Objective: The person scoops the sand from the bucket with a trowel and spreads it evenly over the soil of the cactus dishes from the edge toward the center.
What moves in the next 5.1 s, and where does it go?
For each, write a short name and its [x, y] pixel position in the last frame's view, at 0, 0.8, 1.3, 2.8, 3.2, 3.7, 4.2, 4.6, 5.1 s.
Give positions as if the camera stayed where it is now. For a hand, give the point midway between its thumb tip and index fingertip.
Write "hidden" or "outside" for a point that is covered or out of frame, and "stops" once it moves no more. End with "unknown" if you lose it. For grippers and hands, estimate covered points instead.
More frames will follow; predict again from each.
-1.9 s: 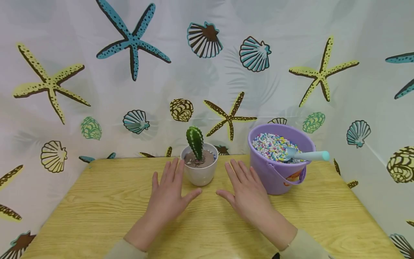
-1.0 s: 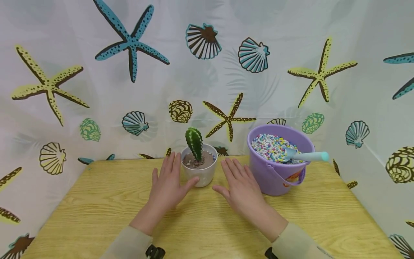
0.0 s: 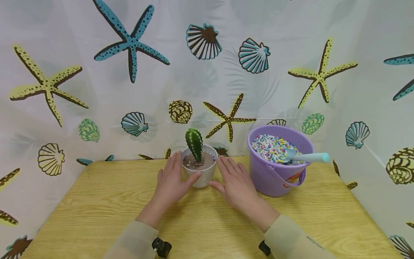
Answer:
white pot with cactus: [199, 166] [199, 166] [201, 167] [208, 179] [211, 181] [216, 185] stops
right hand: [203, 166] [201, 165] [201, 167] [209, 179] [213, 183] [216, 189] [216, 192] [215, 195] [219, 192]

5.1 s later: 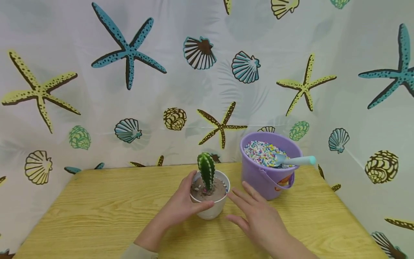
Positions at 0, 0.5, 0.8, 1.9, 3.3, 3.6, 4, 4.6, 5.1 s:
light blue trowel: [292, 161] [292, 161] [292, 161] [292, 161] [292, 161] [293, 161] [294, 158] [299, 154] [302, 150]
right hand: [215, 196] [236, 174] [253, 162] [275, 152] [275, 161] [274, 161] [276, 158] [285, 153] [289, 151]

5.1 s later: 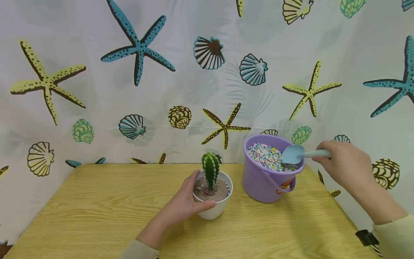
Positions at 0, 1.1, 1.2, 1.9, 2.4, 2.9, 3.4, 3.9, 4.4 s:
light blue trowel: [305, 154] [295, 161] [294, 162] [285, 160] [282, 159] [278, 158] [280, 158] [286, 156] [288, 156]
right hand: [293, 155] [284, 158] [282, 158] [272, 158] [268, 157] [265, 156] [266, 155] [275, 154] [278, 155]

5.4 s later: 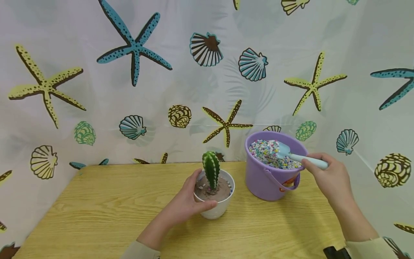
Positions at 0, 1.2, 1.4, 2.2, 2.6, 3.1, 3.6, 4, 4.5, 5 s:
light blue trowel: [293, 156] [288, 159] [285, 159] [269, 168] [264, 174] [259, 177] [256, 181] [254, 182] stops
right hand: [283, 155] [279, 158] [277, 159] [264, 166] [259, 171] [255, 174] [251, 177] [250, 178] [248, 179] [246, 180]

